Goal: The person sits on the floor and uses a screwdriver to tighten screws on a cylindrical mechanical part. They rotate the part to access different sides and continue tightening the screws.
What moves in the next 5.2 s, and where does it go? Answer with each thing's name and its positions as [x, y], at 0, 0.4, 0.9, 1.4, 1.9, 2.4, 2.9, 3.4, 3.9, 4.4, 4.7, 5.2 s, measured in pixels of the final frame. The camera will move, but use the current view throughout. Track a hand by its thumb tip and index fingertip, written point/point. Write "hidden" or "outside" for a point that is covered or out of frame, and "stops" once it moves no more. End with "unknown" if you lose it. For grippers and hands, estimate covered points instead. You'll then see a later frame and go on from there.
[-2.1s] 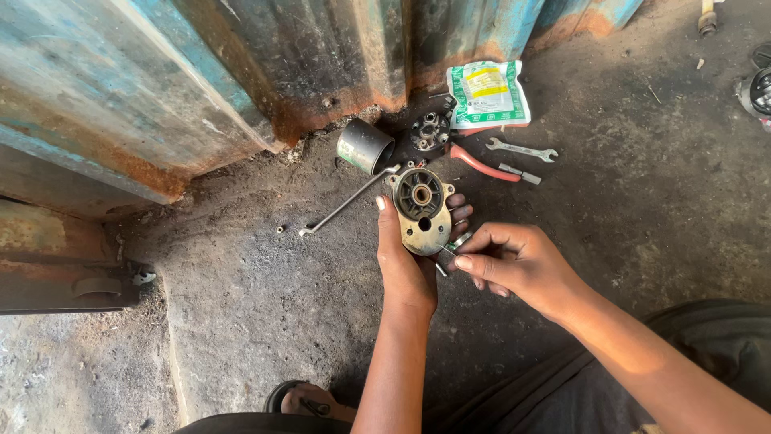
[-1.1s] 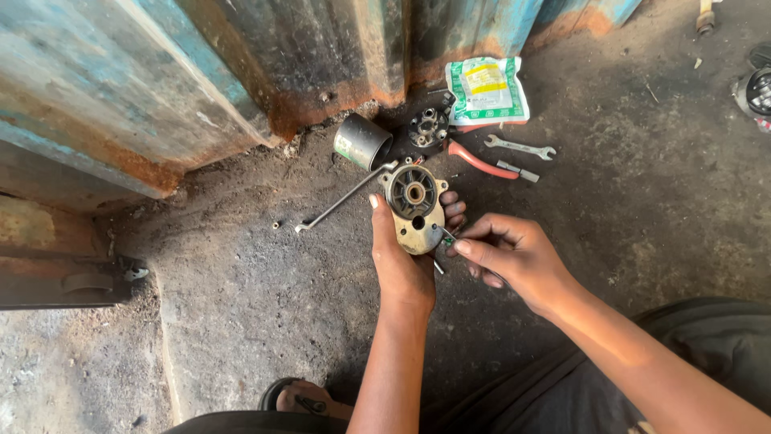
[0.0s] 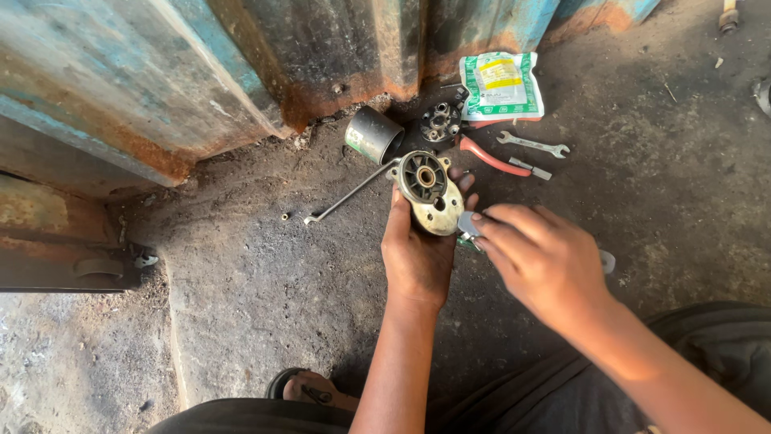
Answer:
metal motor end housing: [430, 193] [424, 201] [418, 211] [418, 212] [416, 206] [432, 217] [429, 213] [424, 216] stops
flat metal scraper blade: [472, 224] [466, 224] [466, 224] [465, 227] [486, 235] [467, 247] [458, 258] [455, 253] [459, 248] [456, 249] [452, 238] [455, 235]
left hand: [397, 195]/[423, 163] [402, 208]/[417, 176] [399, 219]/[401, 170] [398, 220]/[398, 171] [387, 203]/[422, 167] [396, 208]/[438, 180] [395, 207]/[438, 180] [389, 207]/[430, 183] [394, 209]/[423, 182] [393, 206]/[424, 178] [390, 206]/[426, 180] [391, 205]/[419, 178]
right hand: [479, 243]/[479, 225] [473, 244]/[471, 224] [469, 244]/[467, 229] [470, 246]/[466, 231] [492, 249]/[492, 236] [471, 258]/[471, 260] [461, 269]/[462, 270] [461, 261]/[466, 264] [464, 259]/[471, 266] [462, 259]/[467, 260] [465, 246]/[465, 250] [467, 245]/[467, 247]

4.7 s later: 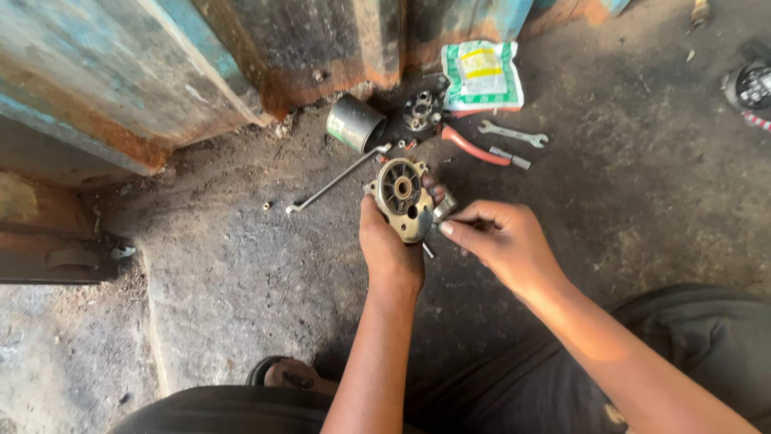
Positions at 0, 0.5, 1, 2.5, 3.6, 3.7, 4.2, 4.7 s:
metal motor end housing: [405, 200] [405, 200] [399, 200] [408, 198] [459, 212] [455, 212] [439, 207] [427, 203]
flat metal scraper blade: [434, 222] [437, 219] [432, 219] [467, 241] [494, 191] [490, 191] [486, 195] [479, 194]
left hand: [374, 191]/[409, 166] [376, 190]/[403, 164] [371, 190]/[396, 165] [375, 190]/[420, 165] [455, 191]/[453, 164] [450, 196]/[448, 167] [429, 190]/[428, 161] [416, 191]/[412, 162]
right hand: [446, 229]/[447, 234] [448, 228]/[449, 231] [444, 227]/[445, 234] [468, 254]/[472, 240] [500, 196]/[511, 191] [497, 198]/[506, 193] [492, 193]/[485, 202] [480, 203]/[492, 192]

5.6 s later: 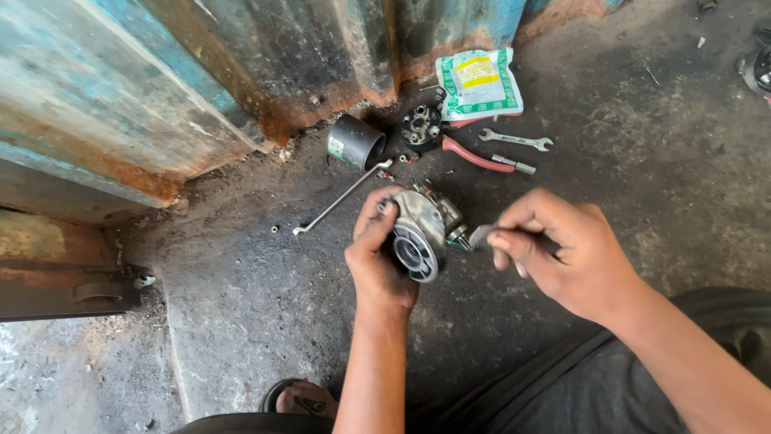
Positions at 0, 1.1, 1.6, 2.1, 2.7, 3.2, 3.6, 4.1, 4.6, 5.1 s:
metal motor end housing: [417, 234] [413, 224] [423, 217] [428, 222] [432, 224] [429, 222] [447, 218] [453, 215] stops
flat metal scraper blade: [485, 236] [469, 232] stops
left hand: [387, 208]/[397, 187] [381, 204]/[385, 192] [389, 199]/[391, 197] [395, 199]/[401, 195] [404, 197]/[409, 194] [385, 195]/[406, 187] [406, 200]/[430, 197] [420, 201]/[439, 196] stops
right hand: [494, 240]/[502, 235] [476, 242]/[481, 227] [471, 245]/[471, 225] [476, 243]/[475, 233] [474, 245]/[480, 234] [473, 251]/[478, 232] [466, 254]/[476, 236] [476, 246]/[488, 232] [475, 249]/[485, 235] [470, 251]/[482, 237]

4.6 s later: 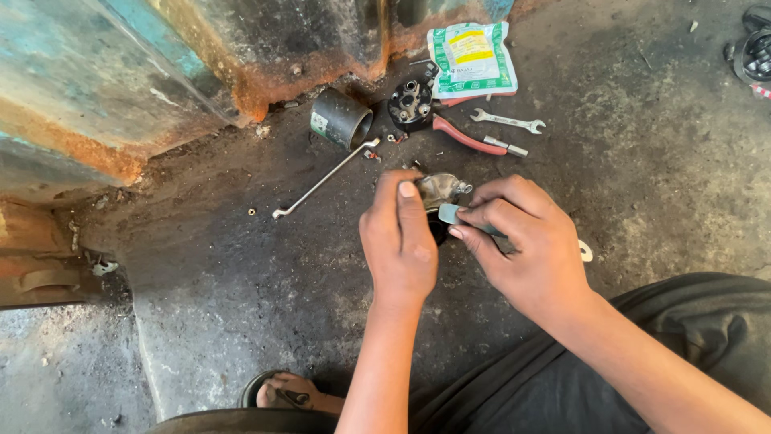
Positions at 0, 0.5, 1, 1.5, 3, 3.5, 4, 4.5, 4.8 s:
metal motor end housing: [437, 198] [438, 199] [438, 195] [450, 197] [408, 180] [426, 196] stops
flat metal scraper blade: [457, 216] [452, 219] [449, 220] [471, 240] [416, 197] [441, 188] [464, 196] [463, 207] [466, 210]
left hand: [403, 185]/[420, 180] [406, 187]/[421, 182] [407, 184]/[422, 180] [421, 188]/[434, 189] [379, 180]/[382, 170] [397, 184]/[400, 175] [404, 184]/[412, 178] [411, 197]/[416, 175] [410, 197]/[413, 175]
right hand: [458, 236]/[468, 221] [453, 239]/[465, 223] [451, 238]/[462, 224] [451, 241]/[458, 228] [437, 239]/[421, 198] [463, 223]/[447, 181] [480, 228]/[474, 201] [476, 240]/[470, 209] [469, 236]/[465, 208]

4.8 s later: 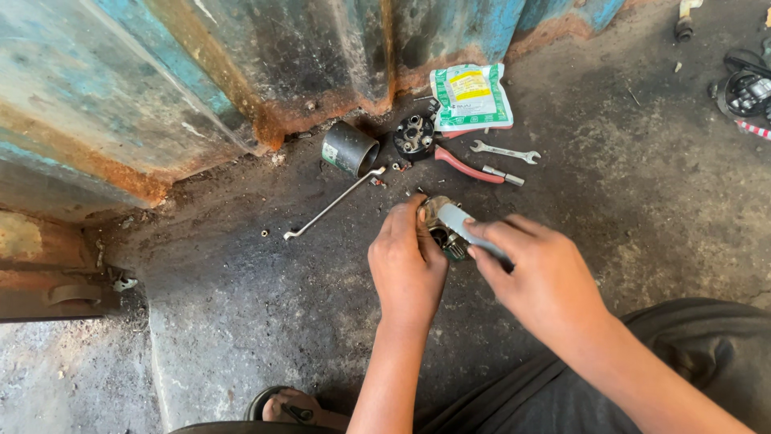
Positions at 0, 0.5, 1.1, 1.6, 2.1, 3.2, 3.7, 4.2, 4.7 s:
metal motor end housing: [435, 222] [435, 223] [438, 219] [450, 217] [436, 212] [429, 226] [438, 213] [440, 232] [437, 234]
flat metal scraper blade: [470, 230] [465, 230] [468, 222] [492, 246] [508, 237] [469, 235] [508, 207] [470, 215] [487, 258]
left hand: [418, 218]/[421, 198] [418, 220]/[421, 200] [421, 229]/[422, 193] [440, 227]/[434, 195] [403, 203]/[405, 186] [399, 216]/[403, 209] [417, 208]/[415, 193] [403, 207]/[417, 194] [396, 203]/[414, 192]
right hand: [474, 254]/[469, 228] [477, 258]/[471, 232] [476, 250]/[472, 229] [493, 232]/[478, 220] [521, 239]/[499, 226] [479, 254]/[480, 243] [499, 218]/[507, 194] [484, 224]/[483, 212] [495, 249]/[498, 261]

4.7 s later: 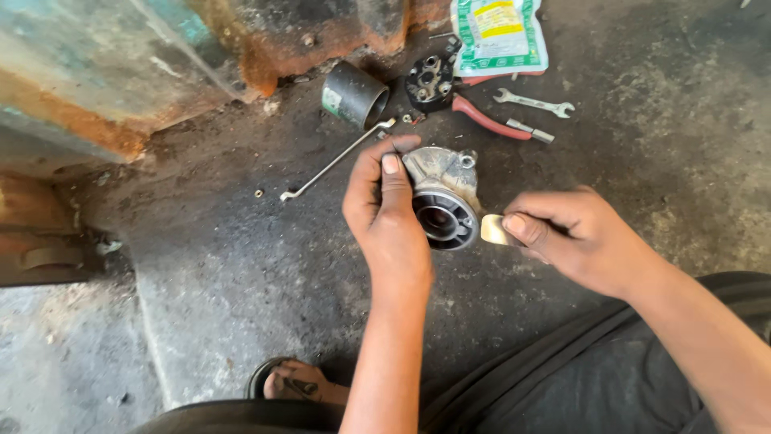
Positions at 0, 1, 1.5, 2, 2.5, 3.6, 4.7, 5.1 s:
metal motor end housing: [441, 199] [413, 191] [420, 181] [438, 190] [428, 190] [404, 201] [430, 172] [456, 179]
flat metal scraper blade: [499, 229] [458, 211] [460, 210] [461, 206] [460, 212] [503, 203] [517, 217] [521, 213]
left hand: [392, 159]/[415, 146] [364, 165]/[374, 154] [379, 151]/[388, 146] [392, 160]/[403, 154] [382, 156]/[398, 151] [325, 155]/[380, 159] [400, 170]/[397, 149] [421, 172]/[422, 148]
right hand: [509, 219]/[511, 232] [470, 229]/[460, 206] [478, 223]/[468, 215] [479, 220]/[471, 207] [479, 228]/[472, 211] [480, 221]/[494, 183] [499, 201]/[493, 188] [490, 200]/[492, 203]

